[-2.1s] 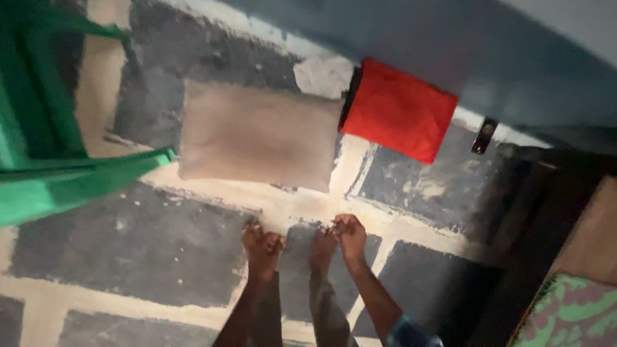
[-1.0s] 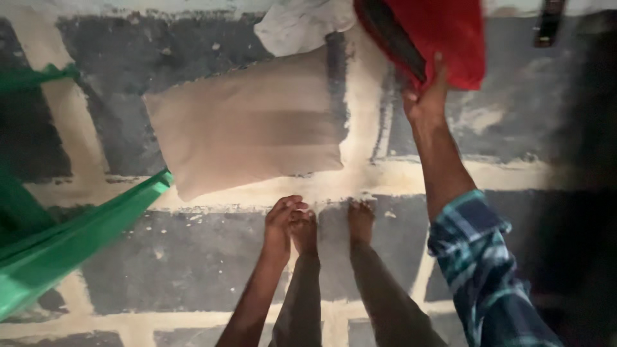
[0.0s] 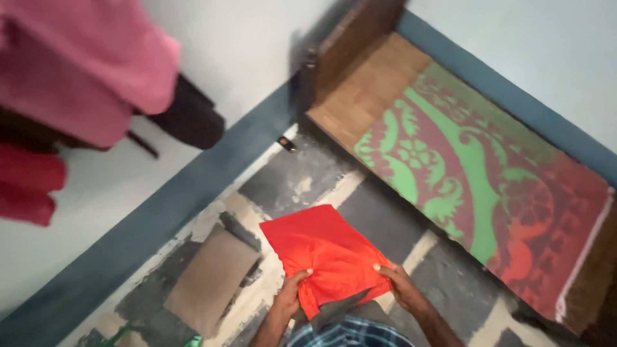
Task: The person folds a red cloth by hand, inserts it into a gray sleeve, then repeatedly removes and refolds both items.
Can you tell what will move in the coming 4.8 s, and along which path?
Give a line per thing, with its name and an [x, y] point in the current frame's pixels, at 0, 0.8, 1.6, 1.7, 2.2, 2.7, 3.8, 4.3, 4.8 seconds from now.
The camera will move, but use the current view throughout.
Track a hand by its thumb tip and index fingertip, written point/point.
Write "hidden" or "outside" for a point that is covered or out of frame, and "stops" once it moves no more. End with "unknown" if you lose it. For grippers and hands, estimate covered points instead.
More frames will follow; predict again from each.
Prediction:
red pillow cover: [326, 258] [479, 196] [477, 130] [473, 119] [464, 100] [451, 108] [448, 125] [448, 125] [446, 132]
dark gray pillow: [339, 308] hidden [529, 145] [524, 132] hidden hidden [437, 142] [445, 138] [444, 151]
left hand: [310, 272]/[314, 263] [413, 205]/[403, 206] [414, 140]/[409, 143] [413, 143]/[407, 142] [438, 92]/[436, 84] [416, 136]/[412, 128] [413, 161]/[412, 154] [404, 152]/[402, 152] [404, 171]/[402, 168]
right hand: [381, 268]/[371, 263] [494, 208]/[486, 201] [495, 137]/[488, 132] [493, 122]/[487, 118] [475, 142]/[470, 142] [449, 164]/[451, 165] [446, 180]/[449, 177] [459, 158]/[462, 160] [451, 187]/[452, 186]

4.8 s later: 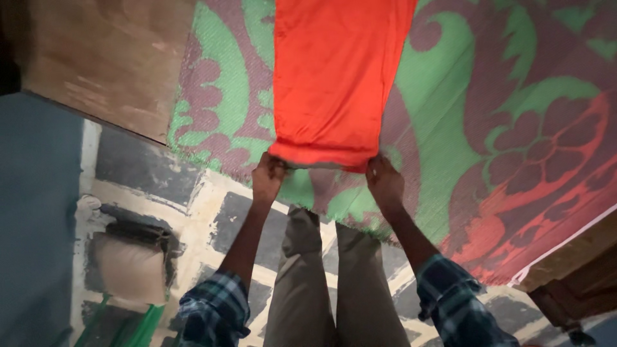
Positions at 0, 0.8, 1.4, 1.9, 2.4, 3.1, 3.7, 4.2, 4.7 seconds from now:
red pillow cover: [335, 69] [337, 50] [333, 53] [332, 57] [338, 54] [338, 42] [331, 65] [320, 74] [314, 65]
dark gray pillow: [313, 166] [328, 147] [328, 147] [328, 147] [328, 147] [333, 188] [363, 172] [344, 169] [337, 161]
left hand: [278, 165]/[276, 156] [271, 118]/[266, 117] [283, 115]/[273, 112] [289, 117]/[283, 108] [283, 100]/[269, 96] [333, 111]/[320, 116] [299, 109]/[292, 94] [271, 137]/[270, 127] [276, 137]/[274, 135]
right hand: [366, 170]/[371, 166] [386, 124]/[390, 118] [375, 111]/[379, 98] [356, 119]/[366, 110] [376, 98]/[380, 90] [316, 142]/[351, 105] [385, 132]/[383, 119] [380, 124]/[389, 103] [382, 113]/[378, 107]

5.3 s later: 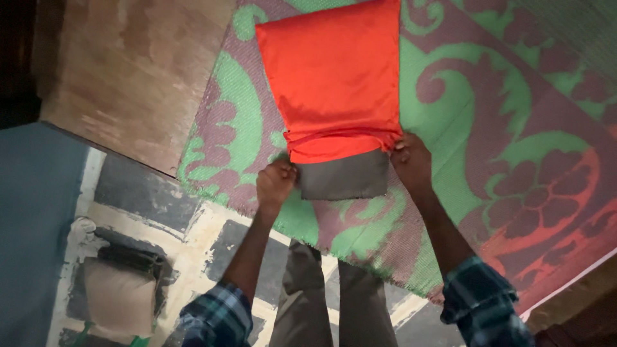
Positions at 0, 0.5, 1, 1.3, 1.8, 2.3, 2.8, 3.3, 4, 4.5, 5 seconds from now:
red pillow cover: [335, 85] [339, 88] [331, 105] [337, 140] [329, 155] [327, 152] [326, 153] [318, 150] [315, 146] [325, 139] [310, 144]
dark gray pillow: [344, 176] [348, 181] [325, 201] [252, 192] [237, 191] [212, 184] [177, 179] stops
left hand: [292, 167]/[288, 168] [325, 187]/[307, 180] [309, 202]/[306, 174] [254, 172]/[237, 151] [259, 171]/[233, 154] [252, 155]/[236, 137] [297, 128]/[286, 115] [234, 117]/[237, 123] [295, 198]/[273, 202] [291, 206]/[291, 201] [220, 207]/[214, 198]
right hand: [397, 147]/[400, 144] [416, 124]/[414, 121] [348, 148]/[352, 140] [322, 172]/[327, 168] [313, 114]/[311, 109] [292, 130]/[284, 117] [311, 132]/[311, 115] [321, 133]/[317, 112] [317, 135]/[320, 110] [310, 187]/[296, 170] [300, 199]/[301, 173]

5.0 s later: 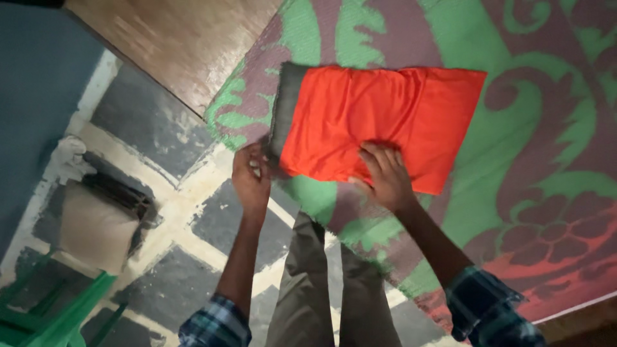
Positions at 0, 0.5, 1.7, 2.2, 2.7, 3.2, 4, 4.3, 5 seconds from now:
red pillow cover: [381, 125] [374, 134] [402, 123] [401, 116] [408, 125] [390, 130] [393, 113] [396, 108] [393, 100]
dark gray pillow: [286, 106] [285, 97] [303, 115] [298, 110] [308, 118] [299, 137] [301, 87] [302, 83] [314, 77]
left hand: [261, 162]/[258, 150] [302, 88]/[289, 85] [298, 124]/[281, 127] [298, 122]/[280, 126] [300, 126]/[271, 111] [310, 122]/[306, 85] [303, 150]/[300, 137] [315, 117]/[303, 66] [318, 109]/[308, 44]
right hand: [352, 177]/[362, 151] [379, 88]/[384, 81] [382, 183]/[381, 174] [378, 177]/[377, 170] [418, 141]/[441, 113] [421, 123]/[424, 82] [397, 177]/[401, 169] [415, 87]/[423, 75] [403, 95]/[407, 93]

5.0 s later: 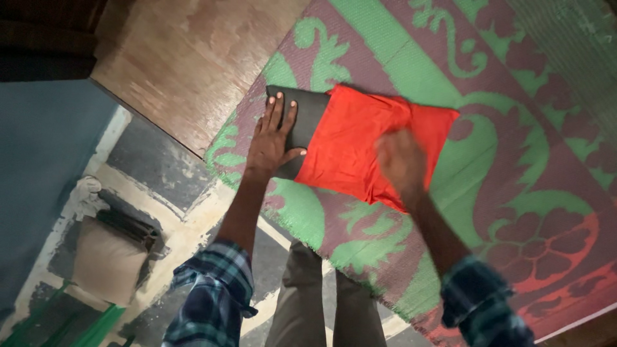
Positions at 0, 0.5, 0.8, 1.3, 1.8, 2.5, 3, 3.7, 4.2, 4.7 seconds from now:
red pillow cover: [371, 147] [387, 142] [392, 145] [384, 157] [387, 155] [383, 150] [346, 167] [354, 174] [347, 174] [360, 187]
dark gray pillow: [297, 130] [301, 132] [305, 135] [302, 141] [311, 142] [328, 87] [352, 79] [363, 75] [360, 82] [355, 93]
left hand: [304, 153]/[293, 100] [308, 152]/[298, 98] [307, 152]/[295, 99] [306, 156]/[294, 100] [306, 157]/[292, 102] [291, 117]/[266, 97] [292, 171]/[292, 165] [303, 237]/[300, 230] [305, 172]/[297, 166] [312, 209]/[308, 207]
right hand: [380, 143]/[384, 140] [367, 196]/[364, 188] [381, 205]/[387, 198] [371, 105]/[374, 98] [437, 116]/[443, 109] [390, 204]/[388, 194] [350, 152]/[341, 134] [356, 109]/[331, 73] [354, 101]/[332, 75] [358, 98]/[335, 73]

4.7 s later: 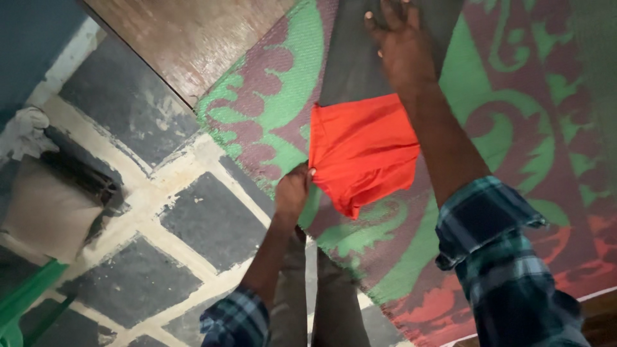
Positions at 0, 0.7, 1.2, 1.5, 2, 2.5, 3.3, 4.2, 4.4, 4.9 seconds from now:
red pillow cover: [364, 152] [369, 137] [376, 137] [378, 135] [378, 143] [373, 141] [379, 156] [382, 163] [369, 155] [373, 151]
dark gray pillow: [381, 46] [399, 27] [385, 32] [382, 33] [395, 46] [391, 57] [385, 71] [391, 57] [381, 53] [388, 53]
left hand: [313, 171]/[307, 169] [398, 83]/[437, 28] [397, 67]/[419, 25] [392, 71]/[417, 20] [389, 61]/[402, 30] [320, 157]/[322, 149] [355, 154]/[346, 146] [344, 125]/[338, 113] [351, 110]/[333, 96] [326, 145]/[324, 131]
right hand: [385, 51]/[368, 18] [423, 139]/[423, 138] [428, 161]/[426, 159] [411, 123]/[432, 111] [416, 153]/[429, 142] [407, 162]/[413, 158] [344, 191]/[380, 158] [422, 185]/[434, 161] [401, 164]/[401, 151] [413, 147]/[419, 135]

